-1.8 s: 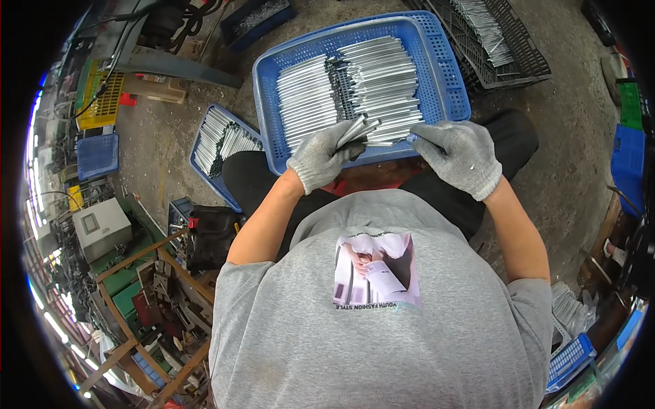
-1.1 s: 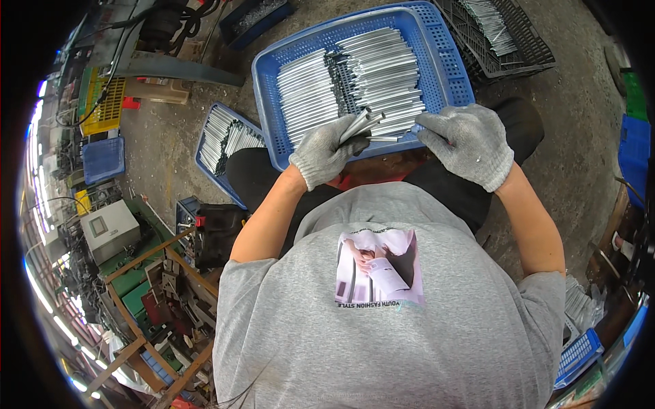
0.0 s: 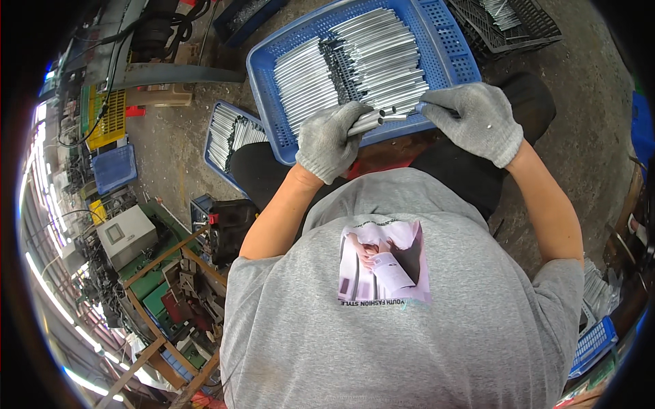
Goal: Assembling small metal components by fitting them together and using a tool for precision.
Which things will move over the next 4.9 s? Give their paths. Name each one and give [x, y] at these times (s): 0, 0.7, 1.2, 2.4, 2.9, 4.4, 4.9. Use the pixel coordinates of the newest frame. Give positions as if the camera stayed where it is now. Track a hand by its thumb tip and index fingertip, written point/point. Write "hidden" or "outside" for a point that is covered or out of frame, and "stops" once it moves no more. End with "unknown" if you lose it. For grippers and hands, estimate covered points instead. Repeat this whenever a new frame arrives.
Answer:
small blue deburring tool: [421, 106] [428, 102] [449, 106] [435, 120] [435, 114] stops
bunch of silver metal tubes: [364, 123] [370, 111] [400, 97] [399, 112] [397, 114] [388, 109] [396, 116]
left hand: [354, 131]/[363, 111] [371, 122]/[375, 111] [401, 109]/[400, 101] [389, 122]/[398, 107] [393, 120]/[394, 112] [397, 119]/[388, 121] [391, 123]/[397, 110]
right hand: [435, 119]/[431, 109] [439, 108]/[438, 102] [459, 113]/[458, 106] [447, 124]/[449, 128] [446, 122]/[444, 115] [452, 125]/[449, 113] [453, 125]/[450, 113]

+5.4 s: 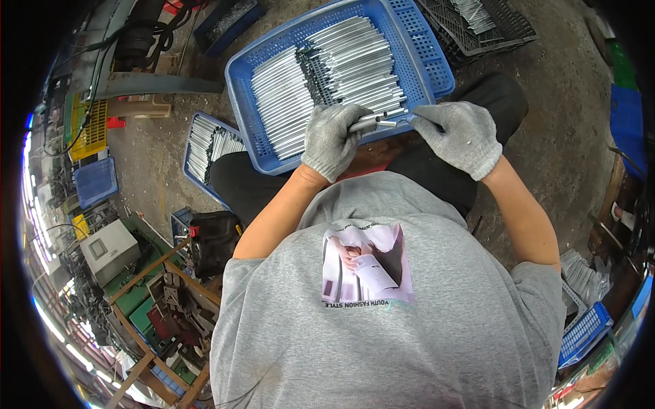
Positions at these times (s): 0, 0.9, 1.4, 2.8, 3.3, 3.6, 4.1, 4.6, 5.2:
small blue deburring tool: [411, 118] [423, 110] [420, 116] [430, 109] [419, 116] [417, 116] [413, 117] [406, 128] [426, 112]
bunch of silver metal tubes: [365, 123] [374, 109] [373, 117] [377, 103] [379, 117] [383, 123] [384, 122] [382, 125] [385, 116]
left hand: [365, 130]/[368, 118] [376, 117]/[379, 108] [375, 128]/[382, 121] [376, 108]/[376, 101] [375, 120]/[377, 118] [378, 126]/[380, 124] [378, 128]/[381, 119] [374, 131]/[379, 122] [380, 122]/[380, 114]
right hand: [421, 123]/[420, 115] [434, 117]/[433, 108] [429, 124]/[427, 113] [436, 115]/[438, 108] [429, 123]/[428, 114] unknown

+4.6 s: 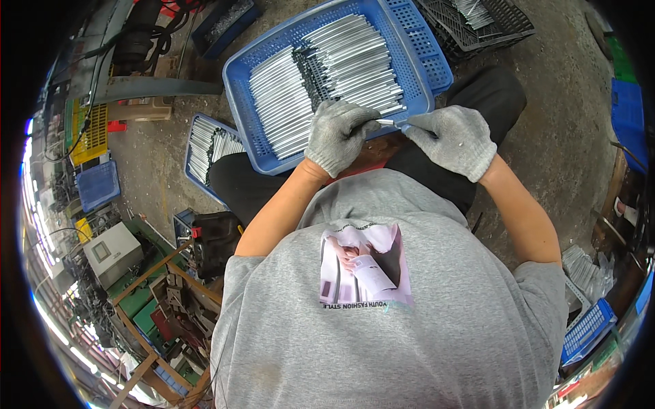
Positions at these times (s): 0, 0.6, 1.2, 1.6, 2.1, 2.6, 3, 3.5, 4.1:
small blue deburring tool: [403, 125] [424, 108] [419, 119] [411, 121] [409, 123] [408, 119] hidden hidden hidden
bunch of silver metal tubes: hidden hidden [307, 140] [320, 136] [313, 135] [270, 110] [360, 143] [368, 162] [335, 133]
left hand: [372, 127]/[376, 119] [379, 119]/[378, 111] [302, 134]/[294, 121] [314, 144]/[303, 143] [316, 153]/[313, 138] [283, 115]/[283, 113] [368, 137]/[374, 133] [376, 161]/[388, 154] [352, 129]/[356, 125]
right hand: [417, 127]/[415, 119] [422, 116]/[425, 107] [423, 119]/[429, 118] [416, 122]/[419, 119] [414, 126]/[416, 121] [410, 122]/[414, 120] [341, 54]/[353, 67] [325, 128]/[337, 130] [369, 67]/[373, 78]

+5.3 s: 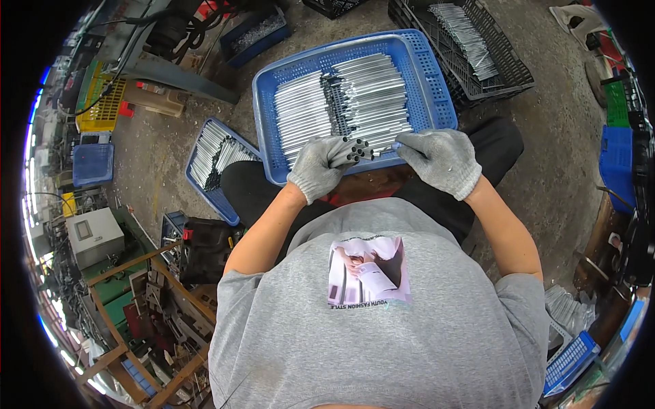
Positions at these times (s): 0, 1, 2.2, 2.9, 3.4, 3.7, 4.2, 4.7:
small blue deburring tool: [397, 146] [398, 149] [393, 152] [416, 128] [421, 134] [417, 136] [415, 140] [411, 146]
bunch of silver metal tubes: [346, 152] [345, 149] [347, 155] [361, 134] [371, 129] [360, 128] [360, 137] [358, 146]
left hand: [348, 163]/[352, 159] [347, 162]/[342, 162] [344, 161]/[357, 142] [363, 146]/[365, 141] [374, 139]/[371, 133] [371, 147]/[370, 138] [373, 155]/[373, 146] [364, 153]/[371, 141]
right hand: [405, 150]/[405, 142] [408, 146]/[410, 141] [405, 150]/[405, 147] [422, 134]/[424, 134] [429, 140]/[431, 136] [428, 144]/[429, 138] [421, 144]/[428, 147] [423, 153]/[422, 147]

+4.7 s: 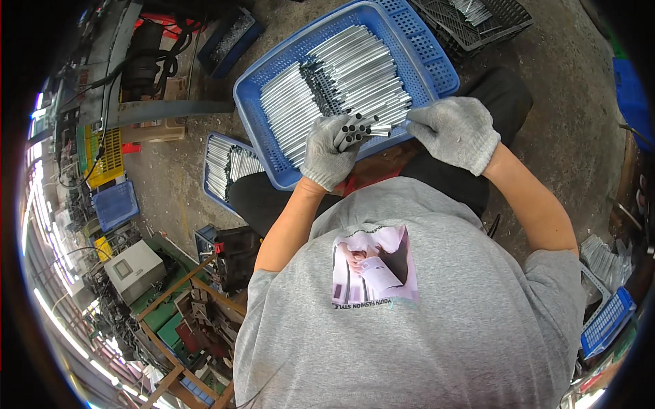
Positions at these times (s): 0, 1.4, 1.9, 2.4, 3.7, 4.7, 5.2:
small blue deburring tool: [406, 123] [427, 106] [418, 112] [412, 128] [417, 111] [416, 117] [411, 127]
bunch of silver metal tubes: [351, 134] [376, 107] [358, 116] [361, 127] [370, 120] [362, 117] [367, 136]
left hand: [359, 140]/[363, 125] [378, 117]/[371, 111] [375, 130]/[369, 125] [369, 140]/[367, 133] [376, 132]/[373, 125] [380, 134]/[377, 129] [372, 139]/[378, 124]
right hand: [420, 128]/[418, 121] [434, 112]/[436, 106] [429, 118]/[430, 110] [424, 134]/[426, 127] [427, 117]/[426, 113] [428, 121]/[429, 115] [427, 129]/[426, 122]

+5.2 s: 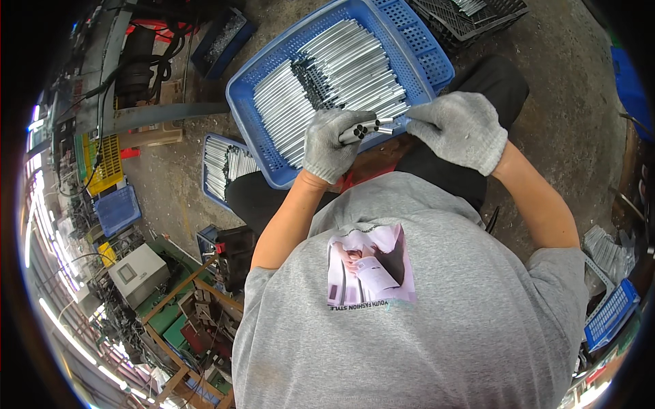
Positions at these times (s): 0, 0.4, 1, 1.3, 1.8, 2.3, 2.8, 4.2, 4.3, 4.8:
small blue deburring tool: [404, 121] [403, 124] [403, 113] [405, 112] [417, 107] [408, 114] [404, 126] [409, 113] [407, 117] [399, 128]
bunch of silver metal tubes: [359, 132] [359, 138] [355, 138] [358, 132] [359, 110] [350, 122] [356, 131] [353, 118] [353, 120] [360, 131]
left hand: [365, 134]/[370, 119] [365, 138]/[371, 121] [357, 140]/[369, 124] [362, 133]/[370, 118] [361, 120]/[366, 111] [357, 138]/[368, 124] [363, 135]/[365, 120] [361, 132]/[369, 116] [362, 134]/[371, 118] [361, 138]/[372, 125]

